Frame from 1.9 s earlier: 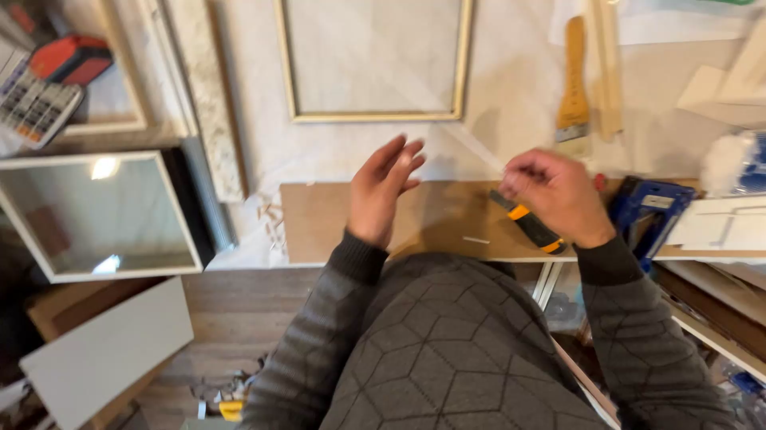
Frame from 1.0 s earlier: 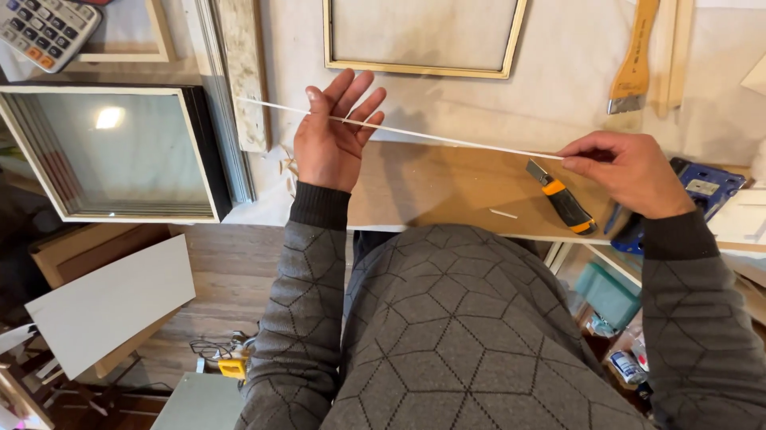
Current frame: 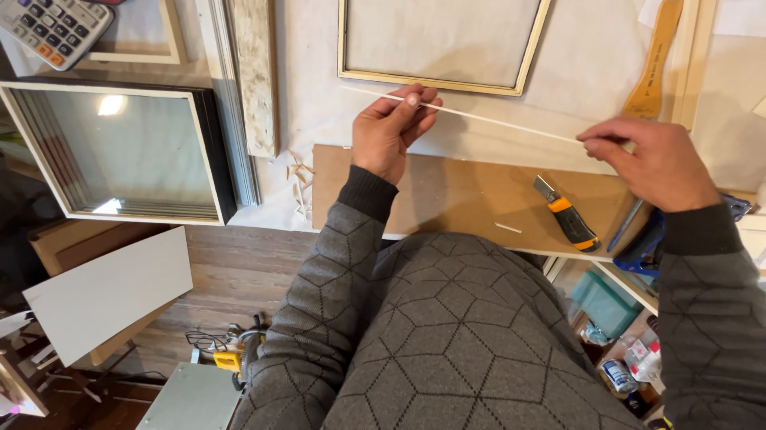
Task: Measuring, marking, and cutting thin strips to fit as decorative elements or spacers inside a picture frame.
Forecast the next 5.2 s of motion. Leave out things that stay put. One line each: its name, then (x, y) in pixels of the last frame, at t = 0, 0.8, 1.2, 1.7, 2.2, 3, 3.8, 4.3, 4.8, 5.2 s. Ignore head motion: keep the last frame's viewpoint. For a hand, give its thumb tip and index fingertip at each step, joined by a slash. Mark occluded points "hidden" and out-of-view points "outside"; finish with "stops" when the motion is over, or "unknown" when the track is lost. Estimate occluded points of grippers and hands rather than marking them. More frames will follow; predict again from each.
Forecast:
long thin white strip: (467, 115) (464, 84) (486, 83) (515, 81) (540, 88) (544, 83) stops
blue pen with red cap: (625, 225) (625, 225) (625, 225) (625, 225) (625, 225) (596, 150) (566, 141) (565, 141) (567, 141) (583, 141)
left hand: (411, 96)/(418, 90) (356, 84)/(325, 63) (469, 94)/(476, 77) (503, 91)/(514, 79) (501, 91)/(516, 81) (500, 89)/(516, 77) (501, 88)/(517, 70) stops
right hand: (588, 144)/(584, 136) (586, 92)/(590, 89) (581, 94)/(586, 91) (627, 77)/(631, 71) (672, 203)/(676, 214) (576, 113)/(572, 109) (540, 96)/(556, 95) (539, 95)/(558, 95) (539, 94)/(558, 95) (553, 96)/(570, 95)

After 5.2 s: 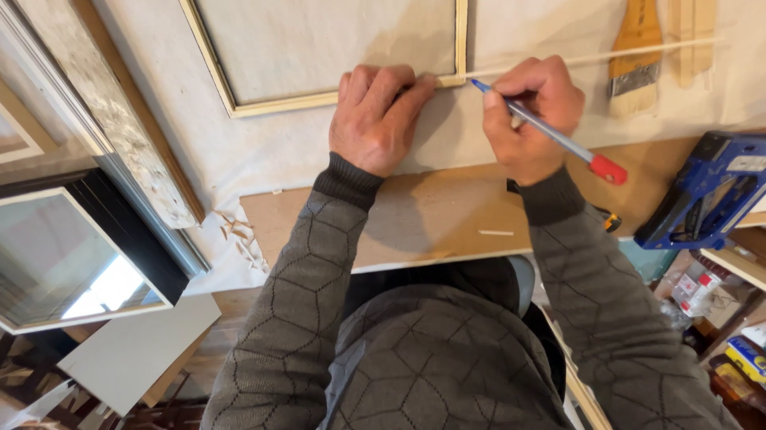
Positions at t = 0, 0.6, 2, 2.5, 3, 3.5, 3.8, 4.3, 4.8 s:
long thin white strip: (473, 75) (455, 80) (449, 82) (448, 81) (446, 82) (444, 82) (444, 84) (459, 86) (453, 93)
blue pen with red cap: (548, 130) (539, 26) (528, 24) (524, 26) (523, 26) (520, 27) (519, 29) (583, 116) (625, 205)
left hand: (422, 95)/(431, 79) (420, 97)/(431, 76) (416, 102)/(426, 81) (417, 100)/(426, 81) (413, 102)/(424, 80) (413, 100)/(424, 81) (413, 102)/(423, 83) (413, 102)/(422, 88) (414, 103)/(421, 95)
right hand: (491, 93)/(511, 89) (486, 66)/(479, 61) (477, 64)/(473, 63) (474, 64)/(472, 62) (476, 63)/(471, 62) (472, 62)/(471, 61) (472, 63)/(470, 61) (552, 166)/(580, 156) (602, 221)/(609, 242)

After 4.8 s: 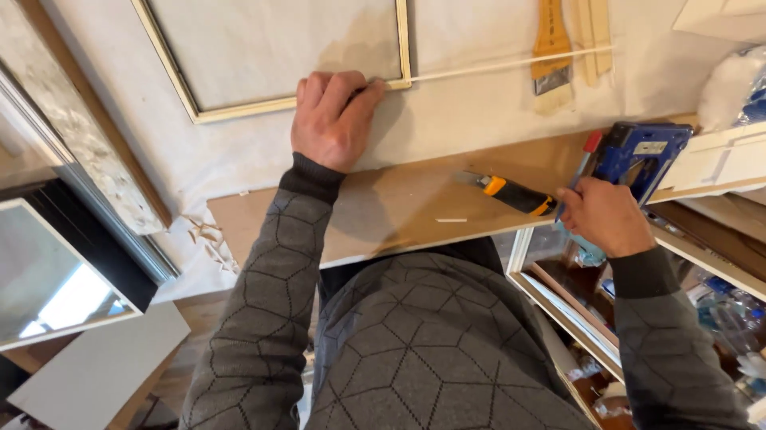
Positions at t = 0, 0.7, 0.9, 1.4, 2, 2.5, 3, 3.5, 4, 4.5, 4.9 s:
long thin white strip: (409, 80) (411, 82) (413, 80) (410, 84) (399, 97) (391, 145) (230, 405) (324, 331) (363, 336) (382, 336) (376, 337)
blue pen with red cap: (578, 174) (593, 174) stops
orange and black utility knife: (510, 192) (510, 192) (510, 192) (510, 192) (510, 192) (510, 192) (510, 192) (507, 197) (476, 288) (415, 267) (410, 264)
left hand: (374, 93)/(379, 84) (365, 100)/(376, 82) (366, 98)/(375, 83) (367, 99)/(377, 84) (369, 100)/(376, 84) (367, 102)/(375, 84) (317, 216)/(323, 225) (303, 262)/(303, 260) (348, 251)/(354, 245) (360, 257)/(369, 248) (360, 262)/(369, 251)
right hand: (561, 193)/(569, 212) (574, 191)/(593, 202) (591, 184)/(620, 191) (600, 181)/(642, 172) (474, 86)/(477, 67) (462, 91)/(456, 88) (459, 253)/(453, 243) (503, 212)/(520, 194) (472, 292)/(475, 274) (411, 276)/(420, 257) (406, 273)/(418, 256)

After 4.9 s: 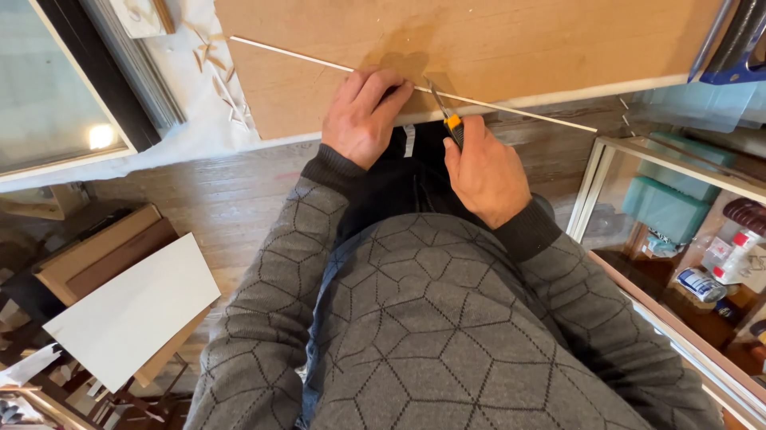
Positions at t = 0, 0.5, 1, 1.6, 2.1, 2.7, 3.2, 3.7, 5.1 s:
long thin white strip: (415, 87) (418, 84) (420, 85) (419, 85) (420, 85) (334, 58) (308, 37) stops
left hand: (392, 107)/(406, 82) (395, 107)/(409, 81) (397, 106)/(411, 80) (397, 106)/(412, 80) (397, 106)/(412, 80) (398, 105)/(412, 78) (433, 74)/(438, 73) (435, 84)/(441, 91) (433, 80)/(440, 88)
right hand: (447, 141)/(465, 122) (442, 140)/(463, 125) (441, 140)/(463, 130) (440, 141)/(462, 132) (440, 142)/(463, 133) (438, 144)/(462, 137) (440, 141)/(462, 133) (441, 142)/(461, 131) (449, 148)/(466, 139)

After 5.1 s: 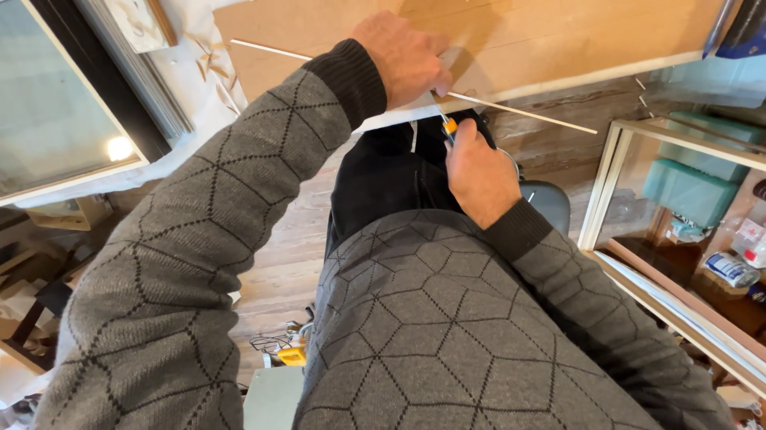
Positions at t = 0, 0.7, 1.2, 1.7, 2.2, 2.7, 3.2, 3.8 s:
long thin white strip: (302, 57) (302, 57) (302, 57) (327, 60) (335, 55) (349, 40) outside outside
thin white strip offcut: (518, 111) (514, 109) (524, 101) outside outside stops
orange and black utility knife: (451, 131) (544, 117) (559, 107) outside outside outside stops
left hand: (430, 86)/(438, 93) (428, 82)/(438, 93) (417, 66)/(428, 76) (320, 84)/(330, 62) (321, 74)/(328, 51) (330, 55)/(331, 43) outside outside
right hand: (451, 151)/(467, 141) (531, 124)/(552, 106) (543, 113)/(567, 94) outside outside outside outside outside

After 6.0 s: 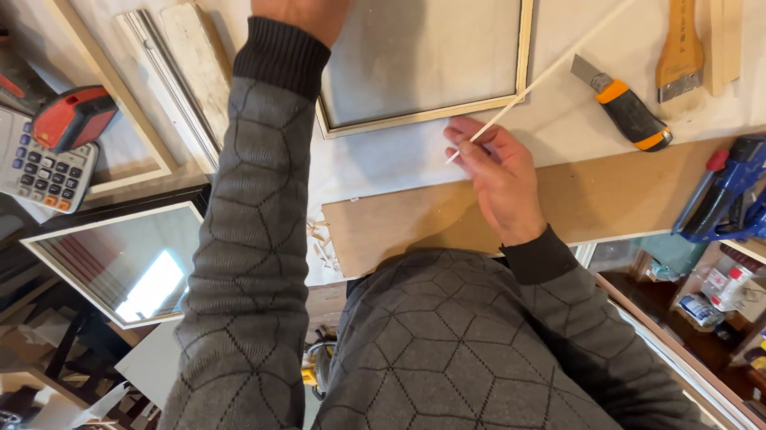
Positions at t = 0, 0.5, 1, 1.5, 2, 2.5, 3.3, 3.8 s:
thin white strip offcut: (541, 79) (494, 33) (417, 126) (423, 182) (429, 153) outside outside outside
light wooden picture frame with glass: hidden (383, 79) (393, 90) (393, 90) (393, 90) (410, 40) (413, 24) (413, 24)
right hand: (465, 148)/(461, 137) (481, 49)/(483, 46) (485, 177)/(479, 168) (501, 205)/(497, 195) (524, 165)/(520, 157) outside outside outside

